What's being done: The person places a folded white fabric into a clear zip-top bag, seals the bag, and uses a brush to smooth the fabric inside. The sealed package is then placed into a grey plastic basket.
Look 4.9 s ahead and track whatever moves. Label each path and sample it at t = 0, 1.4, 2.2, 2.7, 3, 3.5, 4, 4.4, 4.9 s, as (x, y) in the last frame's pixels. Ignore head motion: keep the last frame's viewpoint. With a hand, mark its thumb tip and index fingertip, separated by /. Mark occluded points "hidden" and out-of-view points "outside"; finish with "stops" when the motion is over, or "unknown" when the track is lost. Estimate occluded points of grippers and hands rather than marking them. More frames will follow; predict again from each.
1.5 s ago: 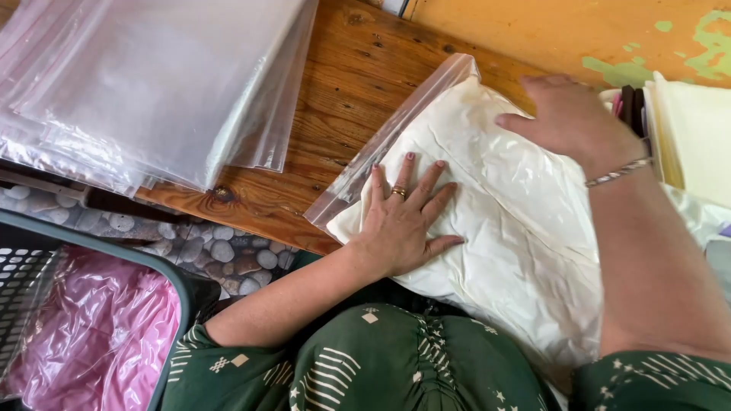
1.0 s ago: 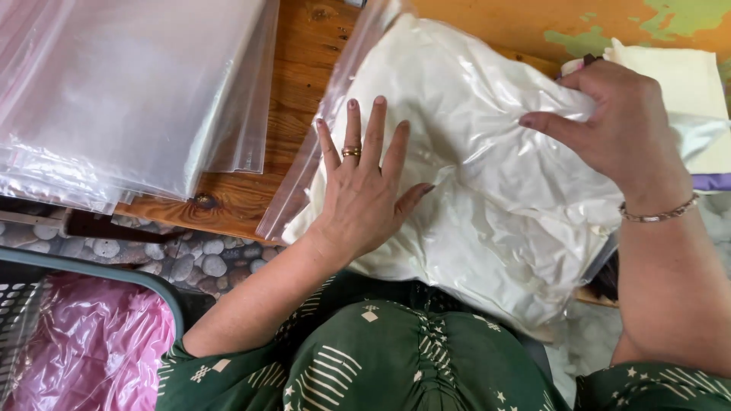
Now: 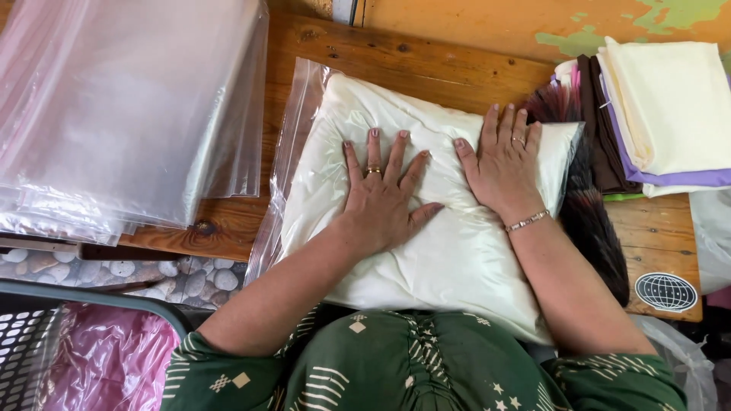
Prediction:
clear zip-top bag with folded white fabric: (428, 205) (467, 183) (476, 197) (476, 180) (469, 182) (469, 183) (477, 188) (475, 185) (461, 188)
left hand: (442, 207)/(424, 154) (459, 231)/(451, 179) (458, 237)/(448, 181) (445, 220)/(413, 159) (440, 223)/(409, 169) (435, 223)/(408, 169) (366, 77)/(349, 83) (372, 69)/(371, 72) (392, 86)/(357, 100)
right hand: (456, 140)/(494, 106) (464, 222)/(488, 165) (386, 99)/(408, 57) (381, 95)/(400, 55) (378, 103)/(400, 62) (376, 107)/(406, 51) (390, 101)/(409, 69) (392, 83)/(402, 58) (441, 66)/(459, 32)

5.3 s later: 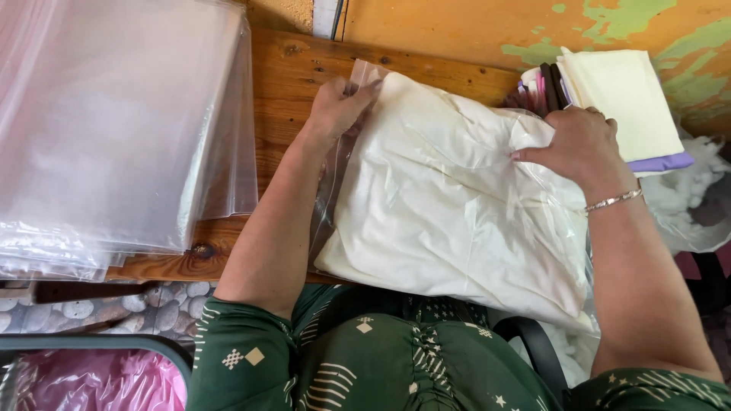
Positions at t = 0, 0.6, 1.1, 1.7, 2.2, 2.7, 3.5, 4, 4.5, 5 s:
clear zip-top bag with folded white fabric: (463, 194) (465, 213) (454, 204) (447, 182) (457, 183) (458, 191) (465, 178) (466, 178) (465, 177) (472, 180)
left hand: (381, 82)/(360, 98) (386, 113)/(379, 103) (361, 115)/(362, 107) (373, 100)/(372, 87) (372, 106)/(368, 107) (375, 108)/(358, 110) (407, 98)/(371, 119) (389, 121)/(354, 127) (421, 61)/(398, 72) (406, 76)/(406, 80)
right hand: (513, 157)/(554, 149) (505, 173)/(526, 145) (371, 63)/(389, 34) (369, 66)/(374, 68) (386, 50)/(386, 58) (386, 52)/(391, 57) (430, 20)/(430, 20) (428, 15)/(431, 18) (409, 37)/(412, 40) (397, 52)/(400, 48)

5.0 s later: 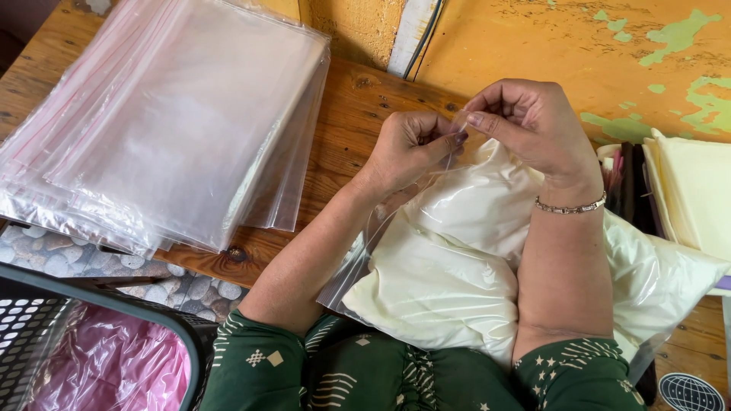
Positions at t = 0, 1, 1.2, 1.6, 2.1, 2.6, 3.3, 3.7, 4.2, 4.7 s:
left hand: (465, 141)/(465, 144) (452, 143)/(456, 142) (452, 147)/(456, 146) (452, 146)/(454, 146) (444, 139)/(450, 142) (454, 147)/(438, 151) (453, 144)/(439, 155) (450, 146)/(441, 156) (447, 150)/(450, 145) (446, 148)/(445, 143)
right hand: (461, 119)/(466, 115) (450, 132)/(457, 128) (453, 133)/(460, 130) (450, 136)/(454, 129) (440, 128)/(450, 126) (456, 107)/(465, 104) (474, 107)/(480, 101) (472, 110)/(475, 105) (453, 140)/(456, 126) (442, 145)/(447, 134)

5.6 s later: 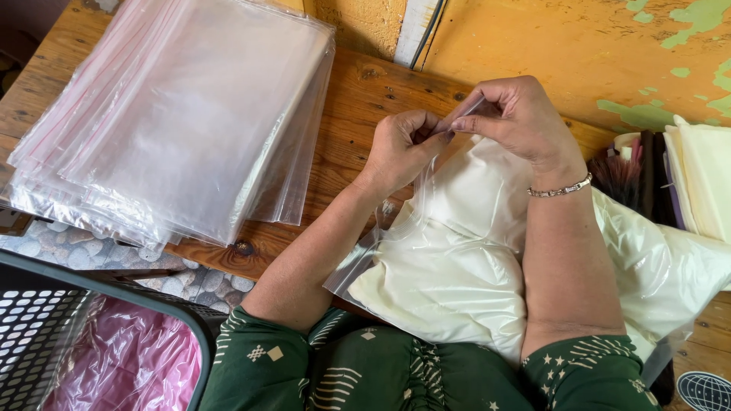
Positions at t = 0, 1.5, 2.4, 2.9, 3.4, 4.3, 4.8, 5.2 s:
left hand: (447, 134)/(448, 132) (454, 135)/(427, 152) (434, 137)/(453, 130) (426, 150)/(439, 146) (452, 146)/(432, 155) (432, 156)/(444, 149) (432, 155)/(443, 157) (431, 157)/(438, 163)
right hand: (445, 130)/(448, 117) (474, 88)/(476, 92) (491, 77)/(494, 85) (497, 76)/(499, 85) (493, 79)/(495, 85) (487, 86)/(487, 93) (487, 125)/(476, 101) (475, 135)/(473, 125)

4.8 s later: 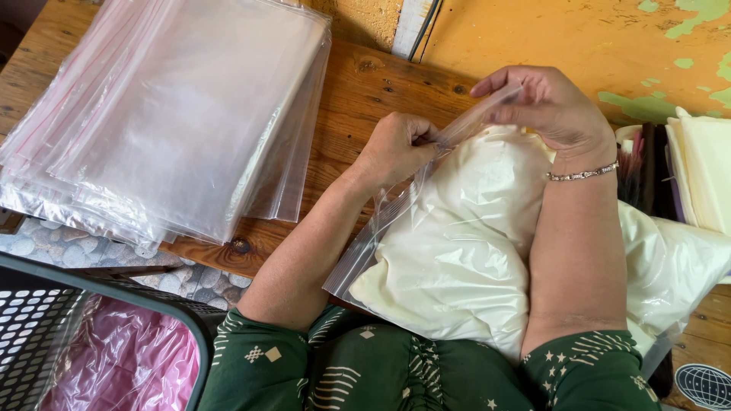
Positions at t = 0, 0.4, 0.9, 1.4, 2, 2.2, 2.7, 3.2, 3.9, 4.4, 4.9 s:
left hand: (431, 150)/(444, 152) (431, 151)/(438, 158) (442, 152)/(442, 152) (458, 139)/(450, 140) (452, 140)/(447, 145) (462, 140)/(450, 144) (456, 135)/(443, 147) (460, 134)/(439, 146) (458, 133)/(437, 145) (445, 143)/(424, 147) (438, 151)/(407, 153)
right hand: (488, 118)/(477, 94) (476, 129)/(473, 118) (472, 125)/(470, 117) (461, 129)/(458, 124) (464, 119)/(461, 116) (467, 119)/(465, 122) (471, 113)/(465, 114) (461, 111)/(461, 121) (455, 119)/(450, 122) (463, 103)/(465, 100) (466, 90)/(469, 85)

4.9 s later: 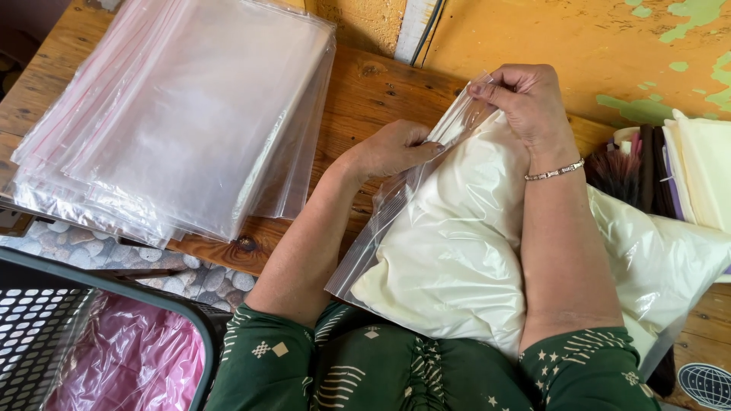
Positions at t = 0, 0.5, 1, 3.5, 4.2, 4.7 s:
clear zip-top bag with folded white fabric: (516, 242) (519, 240) (521, 243) (450, 222) (451, 209) (442, 208)
right hand: (468, 90)/(471, 86) (492, 80)/(496, 79) (505, 91)/(504, 53) (599, 259)/(602, 267) (589, 260)/(587, 257) (597, 256)/(590, 259)

